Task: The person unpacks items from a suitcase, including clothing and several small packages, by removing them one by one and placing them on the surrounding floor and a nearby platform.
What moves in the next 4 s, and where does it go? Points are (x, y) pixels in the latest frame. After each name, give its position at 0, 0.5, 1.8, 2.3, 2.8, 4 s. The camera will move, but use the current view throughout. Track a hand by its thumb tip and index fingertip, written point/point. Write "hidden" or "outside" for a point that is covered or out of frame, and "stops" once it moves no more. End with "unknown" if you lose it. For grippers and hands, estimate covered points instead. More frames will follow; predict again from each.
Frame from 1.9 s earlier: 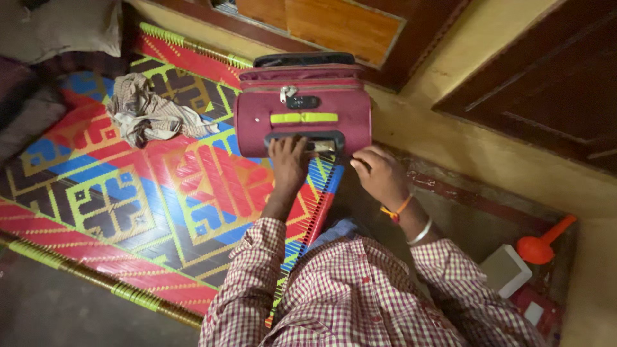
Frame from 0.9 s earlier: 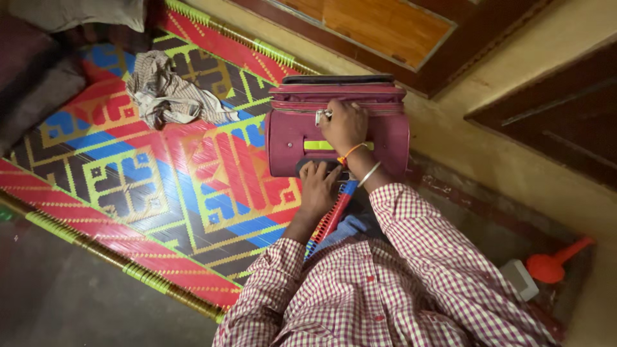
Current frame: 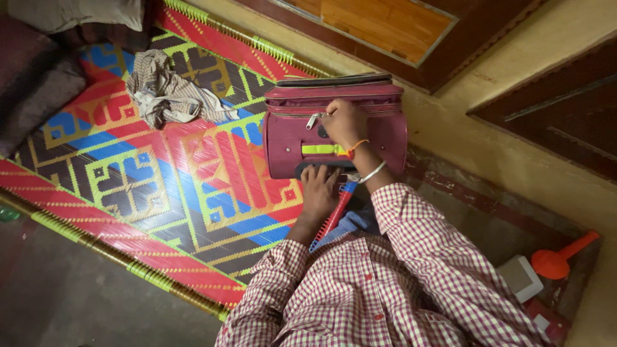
maroon suitcase: (335, 128) (330, 133) (305, 156) (310, 162) (325, 139) (340, 165)
left hand: (338, 186)/(339, 167) (331, 186)/(336, 171) (303, 213)/(305, 200) (304, 222)/(304, 203) (329, 202)/(329, 190) (287, 148)/(280, 150)
right hand: (324, 116)/(329, 113) (372, 124)/(368, 120) (384, 114)/(386, 115) (379, 102)/(380, 102) (376, 141)/(384, 117) (385, 154)/(396, 146)

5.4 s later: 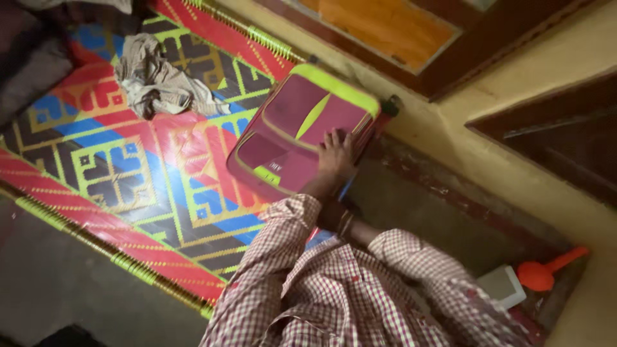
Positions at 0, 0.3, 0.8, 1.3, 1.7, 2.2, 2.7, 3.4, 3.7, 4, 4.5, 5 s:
maroon suitcase: (304, 135) (294, 144) (284, 147) (284, 142) (282, 140) (285, 145) (290, 147) (277, 125) (271, 118) (280, 110) stops
cream bag with teal spiral logo: hidden hidden hidden hidden hidden hidden hidden hidden (267, 116) (267, 116) (273, 119) (282, 90)
left hand: (357, 168)/(346, 137) (339, 159)/(337, 140) (330, 165)/(328, 142) (333, 163)/(328, 144) (327, 159)/(325, 139) (328, 157)/(324, 136) (336, 164)/(333, 143) (268, 124)/(261, 92) (184, 54)/(177, 45) (279, 121)/(266, 103) (294, 141)/(286, 120) (276, 114)/(271, 109)
right hand: (307, 211)/(306, 208) (324, 217)/(319, 214) (369, 133)/(365, 114) (373, 108)/(361, 99) (358, 91)/(351, 90) (334, 72)/(331, 72) (293, 47)/(289, 47) (346, 41)/(343, 34) (352, 142)/(352, 138) (352, 184)/(351, 179) (373, 189)/(373, 185) (360, 159)/(359, 158)

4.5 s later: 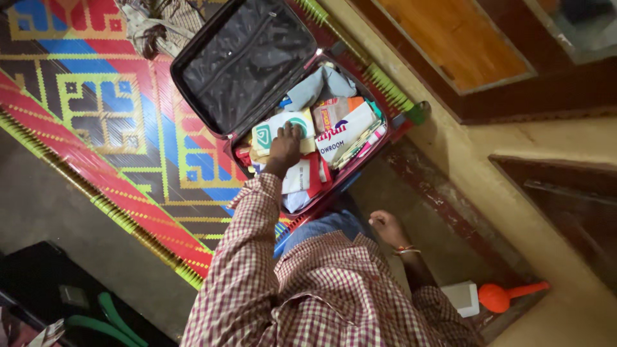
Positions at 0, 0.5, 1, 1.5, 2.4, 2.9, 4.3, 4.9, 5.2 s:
cream bag with teal spiral logo: (283, 134) (300, 116) (327, 94) (341, 110) (357, 141) hidden (339, 182) (414, 180) (422, 189)
stack of white showroom bags: (347, 130) (347, 130) (361, 123) (376, 115) (384, 142) (261, 173) (308, 198) (426, 184) (397, 156)
white and red printed bag: (304, 175) (304, 175) (304, 175) (304, 175) (304, 175) hidden hidden (383, 178) (394, 179)
left hand: (298, 147)/(296, 124) (287, 119)/(282, 112) (315, 115)/(313, 99) (348, 139)/(336, 106) (369, 170)/(342, 133) (291, 187)/(297, 186) (336, 187)/(342, 188) (407, 201)/(397, 198) (342, 163)/(339, 147)
right hand: (367, 217)/(368, 213) (361, 184)/(361, 182) (361, 152)/(370, 145) (358, 145)/(363, 139) (342, 177)/(340, 165) (283, 169)/(277, 149) (335, 168)/(337, 150) (410, 192)/(406, 194) (394, 179)/(395, 179)

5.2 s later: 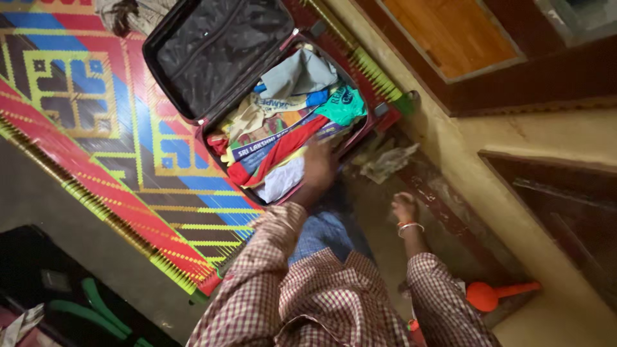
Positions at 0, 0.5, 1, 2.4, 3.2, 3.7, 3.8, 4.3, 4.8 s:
cream bag with teal spiral logo: (415, 184) (429, 199) stops
white and red printed bag: (385, 180) (406, 185) (406, 185) hidden hidden hidden hidden hidden hidden
bundle of printed bags with red and green handles: (287, 137) (287, 121) (320, 196) (368, 188) (368, 188) hidden hidden hidden hidden
grey-blue cloth bag bundle: (297, 77) (297, 77) (297, 77) (359, 121) (393, 160) stops
bundle of red, cream and blue bags: hidden hidden (281, 128) (281, 128) (302, 106) (299, 116) (297, 113) (307, 113) (344, 132)
left hand: (331, 160)/(329, 142) (301, 129)/(288, 113) (326, 206)/(322, 197) (341, 154)/(344, 129) (278, 120)/(269, 112) (293, 151)/(288, 129) (297, 154)/(285, 127) (295, 143)/(272, 135) (339, 196)/(329, 164)
right hand: (385, 180)/(386, 179) (394, 215)/(381, 208) (378, 206)/(379, 197) (378, 215)/(381, 200) (384, 231)/(390, 225) (318, 147)/(337, 146) (314, 138)/(319, 138) (315, 134)/(317, 131) (352, 177)/(345, 172)

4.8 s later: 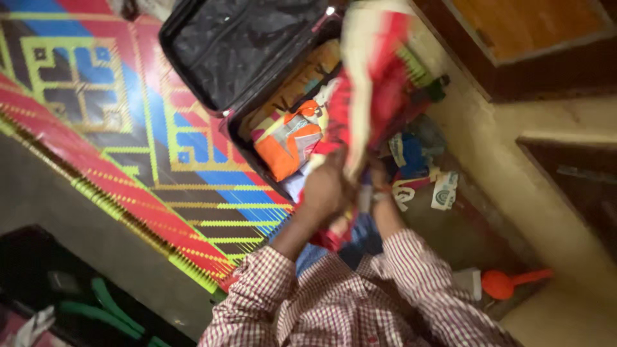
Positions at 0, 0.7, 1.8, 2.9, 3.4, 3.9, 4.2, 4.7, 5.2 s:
bundle of red, cream and blue bags: (364, 111) (454, 203) (439, 195) stops
pale lavender cloth: (297, 183) (345, 187) (407, 189) (428, 226) stops
orange and grey bag: (287, 143) (287, 143) (310, 160) (495, 205) (451, 236) stops
yellow bag with dark lettering: (347, 115) (347, 115) (347, 115) (364, 141) (362, 122) (448, 178) (457, 185) (415, 160) (415, 160)
crumpled dark plastic bag: hidden hidden hidden hidden hidden (337, 182) (337, 182) (343, 165) (396, 196)
left hand: (355, 179)/(344, 146) (349, 199)/(328, 174) (309, 196)/(301, 166) (349, 168)/(329, 155) (362, 152)/(350, 141) (423, 233)/(428, 223) (432, 226)/(444, 211) (339, 175)/(334, 163) (376, 211)/(367, 194)
right hand: (363, 156)/(355, 151) (446, 222)/(447, 221) (445, 197)/(445, 186) (497, 201)/(492, 194) (440, 222)/(431, 221) (437, 210)/(458, 191) (455, 218)/(469, 209) (418, 221)/(415, 217) (398, 220)/(408, 192)

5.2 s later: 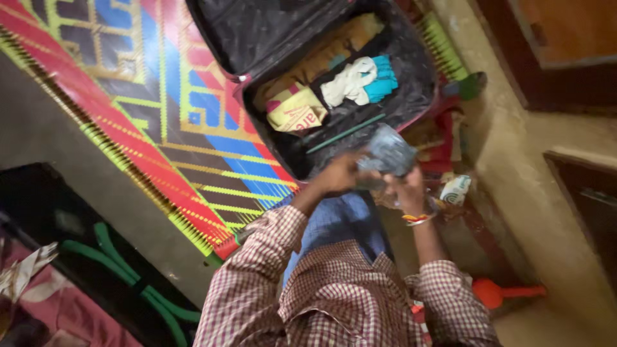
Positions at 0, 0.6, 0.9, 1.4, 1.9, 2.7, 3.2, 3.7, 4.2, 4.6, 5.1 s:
crumpled dark plastic bag: (388, 154) (443, 127) (443, 127) hidden hidden hidden hidden hidden hidden hidden hidden
folded yellow and pink bag: (295, 109) (295, 95) (327, 106) (485, 158) (499, 160) stops
thin green stick: (345, 133) (345, 133) (345, 133) (345, 133) (372, 102) (474, 121) hidden hidden hidden hidden hidden
crumpled white cloth: (349, 82) (349, 82) (349, 82) (349, 82) (349, 82) (350, 66) (373, 67) (470, 143) (458, 108) stops
folded turquoise bag: (382, 78) (382, 78) (382, 78) (382, 78) (382, 78) (382, 78) (382, 78) (382, 78) (380, 58) (415, 121) (439, 163)
left hand: (365, 168)/(359, 151) (287, 104)/(293, 111) (300, 120)/(301, 121) (338, 127)/(335, 125) (326, 131)/(318, 133) (333, 77)/(314, 76) (348, 98)/(346, 86) (295, 78)/(290, 82) (378, 83)/(376, 74) (384, 137)/(388, 133) (275, 85)/(266, 82)
right hand: (385, 179)/(401, 153) (421, 181)/(423, 171) (389, 168)/(396, 156) (471, 179)/(465, 172) (414, 176)/(413, 172) (445, 174)/(453, 170) (412, 168)/(414, 159) (464, 158)/(461, 153) (408, 182)/(406, 181) (421, 162)/(423, 145) (439, 173)/(445, 165)

